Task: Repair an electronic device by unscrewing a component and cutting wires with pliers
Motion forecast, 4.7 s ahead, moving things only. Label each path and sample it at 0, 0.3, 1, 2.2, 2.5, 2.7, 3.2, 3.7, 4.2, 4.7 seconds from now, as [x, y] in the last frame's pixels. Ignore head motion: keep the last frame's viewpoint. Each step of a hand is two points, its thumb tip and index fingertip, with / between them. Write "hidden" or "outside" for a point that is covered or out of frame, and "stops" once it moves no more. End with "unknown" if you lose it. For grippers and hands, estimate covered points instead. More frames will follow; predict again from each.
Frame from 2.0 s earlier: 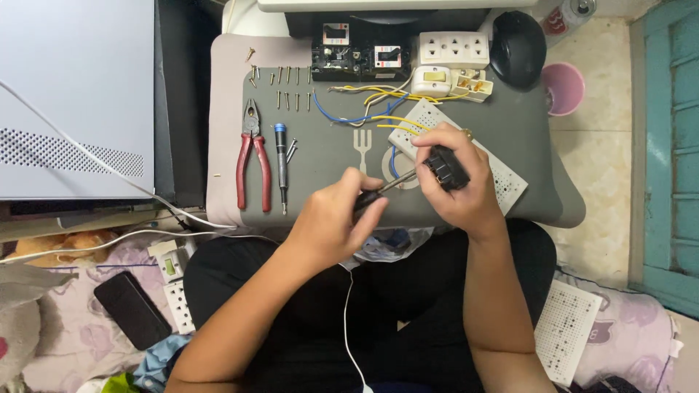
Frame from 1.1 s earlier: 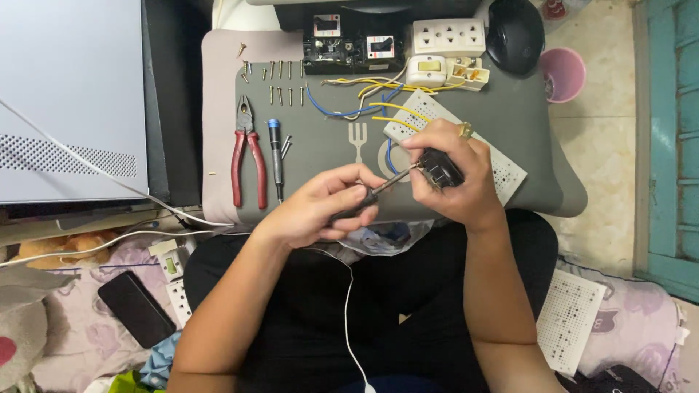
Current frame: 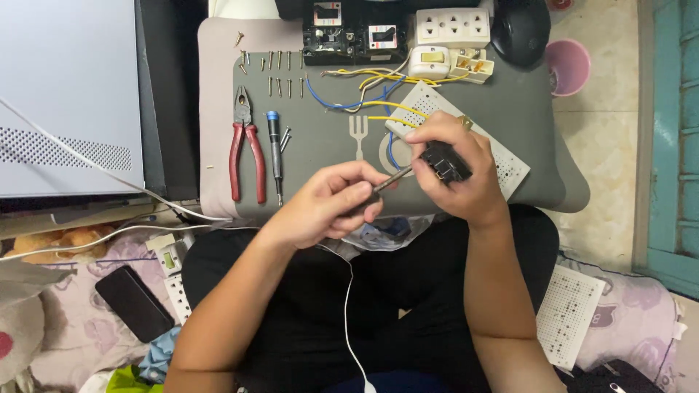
black socket base with brass contacts: [444, 162] [442, 157] [442, 158] [441, 161] [437, 166] [437, 164] [437, 161] [439, 173] [425, 161] [452, 156]
black-handled screwdriver: [369, 193] [373, 183] [367, 187] [372, 183] [370, 191] [367, 193] [372, 185] [364, 204] [368, 185] [353, 182]
short yellow wire: [393, 119] [397, 115] [394, 116] [399, 115] [393, 120] [389, 121] [389, 117] [386, 131] [381, 120] [402, 107]
short yellow wire: [398, 106] [399, 100] [396, 100] [402, 102] [395, 109] [391, 110] [389, 112] [386, 120] [386, 109] [402, 100]
left hand: [369, 185]/[382, 185] [380, 190]/[383, 182] [379, 193]/[379, 183] [382, 187]/[382, 181] [365, 186]/[377, 183] [365, 184]/[376, 183] [382, 193]/[386, 188] [367, 188]/[387, 192] [376, 193]/[387, 177] [364, 189]/[376, 175]
right hand: [409, 156]/[405, 138] [412, 147]/[407, 125] [410, 151]/[405, 134] [413, 150]/[407, 136] [403, 164]/[403, 144] [406, 163]/[402, 138] [408, 161]/[400, 136] [402, 171]/[398, 149] [398, 153]/[391, 133] [444, 157]/[446, 111]

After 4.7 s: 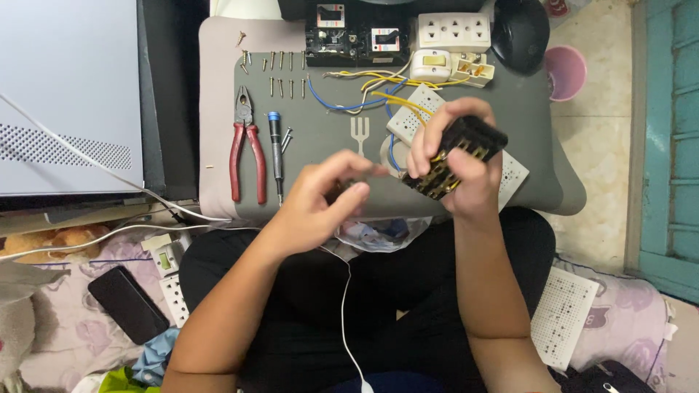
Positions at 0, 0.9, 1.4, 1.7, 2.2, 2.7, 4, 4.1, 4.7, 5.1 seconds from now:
black socket base with brass contacts: [455, 157] [428, 166] [443, 147] [470, 139] [457, 151] [441, 168] [439, 155] [439, 159] [436, 157] [431, 163]
black-handled screwdriver: [355, 182] [344, 171] [345, 156] [374, 175] [374, 177] [372, 189] [373, 178] [368, 188] [371, 181] [367, 194]
short yellow wire: [406, 107] [402, 162] [389, 124] [397, 113] [413, 91] [406, 105] [395, 106] [396, 109] [390, 112] [388, 116]
short yellow wire: [406, 100] [387, 123] [434, 82] [461, 58] [443, 69] [419, 88] [402, 94] [403, 97] [394, 100] [395, 100]
left hand: [366, 189]/[378, 175] [348, 176]/[362, 144] [348, 172]/[351, 135] [375, 184]/[383, 167] [374, 184]/[383, 168] [368, 179]/[379, 181] [378, 188]/[388, 169] [374, 190]/[383, 172] [379, 191]/[388, 179] [365, 183]/[385, 187]
right hand: [448, 158]/[450, 112] [464, 140]/[424, 121] [432, 163]/[449, 93] [426, 132]/[457, 89] [423, 139]/[434, 113] [411, 148]/[405, 136] [408, 146]/[409, 123] [409, 150]/[406, 129] [405, 151]/[403, 127] [404, 156]/[396, 131]

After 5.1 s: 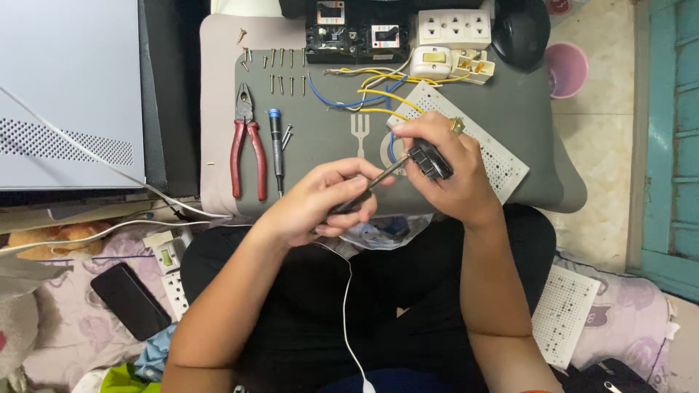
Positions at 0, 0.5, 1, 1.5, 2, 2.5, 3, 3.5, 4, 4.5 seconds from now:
black socket base with brass contacts: [430, 159] [429, 153] [433, 161] [435, 153] [419, 164] [416, 160] [425, 159] [415, 160] [415, 154] [469, 128]
black-handled screwdriver: [366, 190] [364, 183] [367, 191] [373, 173] [364, 186] [365, 183] [363, 189] [360, 187] [364, 180] [358, 156]
short yellow wire: [387, 111] [385, 108] [388, 112] [391, 105] [377, 119] [374, 116] [374, 115] [365, 124] [366, 117] [445, 125]
short yellow wire: [393, 96] [389, 96] [391, 101] [393, 95] [379, 108] [376, 106] [377, 105] [368, 112] [368, 107] [435, 108]
left hand: [364, 179]/[384, 183] [378, 188]/[389, 169] [361, 184]/[378, 185] [379, 183]/[382, 176] [365, 182]/[376, 186] [372, 186]/[384, 185] [363, 185]/[377, 181] [366, 184]/[370, 190] [363, 182]/[364, 194] [360, 167]/[348, 159]
right hand: [403, 152]/[395, 127] [402, 148]/[396, 123] [407, 154]/[399, 129] [410, 148]/[403, 121] [396, 158]/[385, 132] [392, 156]/[383, 130] [393, 160]/[388, 127] [389, 161]/[378, 130] [388, 158]/[378, 124] [484, 104]/[466, 81]

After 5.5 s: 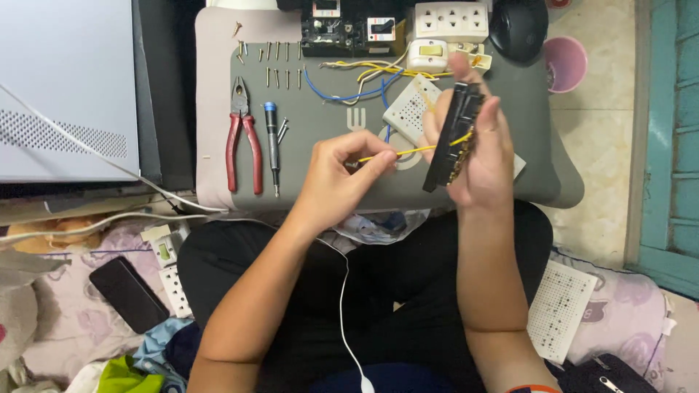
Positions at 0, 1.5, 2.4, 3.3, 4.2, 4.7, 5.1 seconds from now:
black socket base with brass contacts: [453, 136] [357, 134] [405, 144] [404, 143] [402, 157] [438, 132] [456, 127]
short yellow wire: [406, 152] hidden [391, 145] [390, 169] [385, 173] [382, 166] [406, 165]
left hand: [393, 153]/[391, 166] [366, 163]/[338, 95] [360, 155]/[385, 148] [397, 182]/[377, 122] [381, 203]/[376, 139] [390, 197]/[368, 142] [349, 169]/[330, 164]
right hand: [495, 102]/[451, 60] [391, 154]/[389, 176] [429, 138]/[407, 117] [409, 145]/[420, 146] [394, 180]/[408, 155] [459, 136]/[438, 75] [497, 102]/[428, 118]

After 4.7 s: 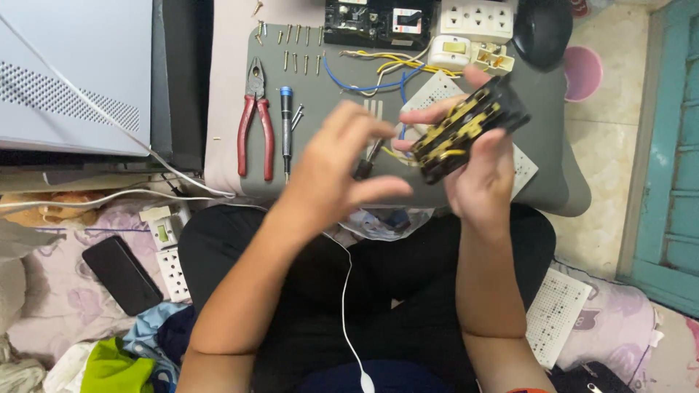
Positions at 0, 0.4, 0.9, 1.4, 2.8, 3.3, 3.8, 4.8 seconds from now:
black socket base with brass contacts: [467, 129] [487, 125] [481, 130] [492, 128] [483, 127] [462, 141] [479, 146] [470, 130]
black-handled screwdriver: [367, 162] [361, 147] [405, 170] [403, 169] [391, 174] [384, 188] [403, 197] [384, 157]
short yellow wire: [406, 159] [431, 160] [430, 178] [436, 172] [449, 158] [451, 177] [466, 182] [414, 184]
left hand: [411, 191]/[392, 134] [365, 162]/[346, 156] [401, 180]/[417, 158] [398, 176]/[411, 162] [387, 175]/[402, 163] [383, 180]/[404, 187] [400, 187]/[424, 197] [378, 162]/[394, 149]
right hand: [493, 133]/[469, 72] [532, 102]/[457, 114] [524, 105]/[450, 116] [535, 107]/[461, 110] [500, 144]/[504, 58] [476, 171]/[476, 85] [493, 180]/[491, 87] [514, 119]/[458, 64]

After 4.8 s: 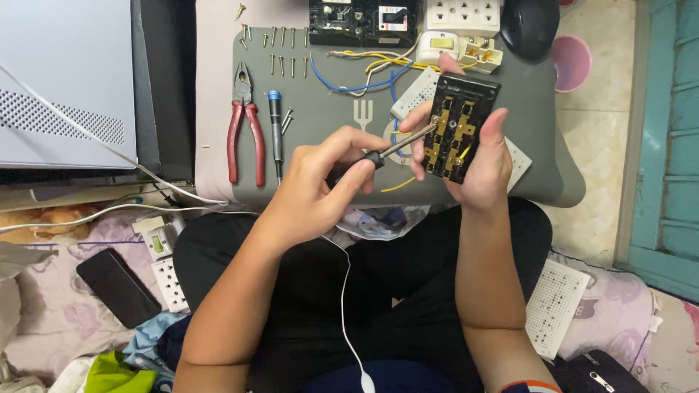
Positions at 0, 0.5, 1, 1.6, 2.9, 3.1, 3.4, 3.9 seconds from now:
black socket base with brass contacts: [460, 127] [437, 136] [445, 148] [450, 108] [379, 177] [379, 177] [379, 177] [388, 162]
black-handled screwdriver: [374, 159] [361, 169] [366, 177] [350, 142] hidden hidden hidden hidden
short yellow wire: [406, 183] [437, 171] [430, 169] [435, 153] [399, 154] [416, 144] [406, 155] [409, 132]
left hand: [368, 164]/[384, 150] [354, 161]/[370, 164] [368, 169]/[382, 171] [357, 151]/[357, 141] [398, 165]/[400, 158] [391, 155]/[392, 154] [391, 164]/[393, 165] [397, 180]/[387, 144]
right hand: [503, 115]/[445, 60] [456, 163]/[429, 87] [471, 174]/[430, 101] [448, 125]/[452, 68] [406, 145]/[412, 138] [401, 145]/[426, 97] [387, 157]/[385, 151] [392, 136]/[396, 136]

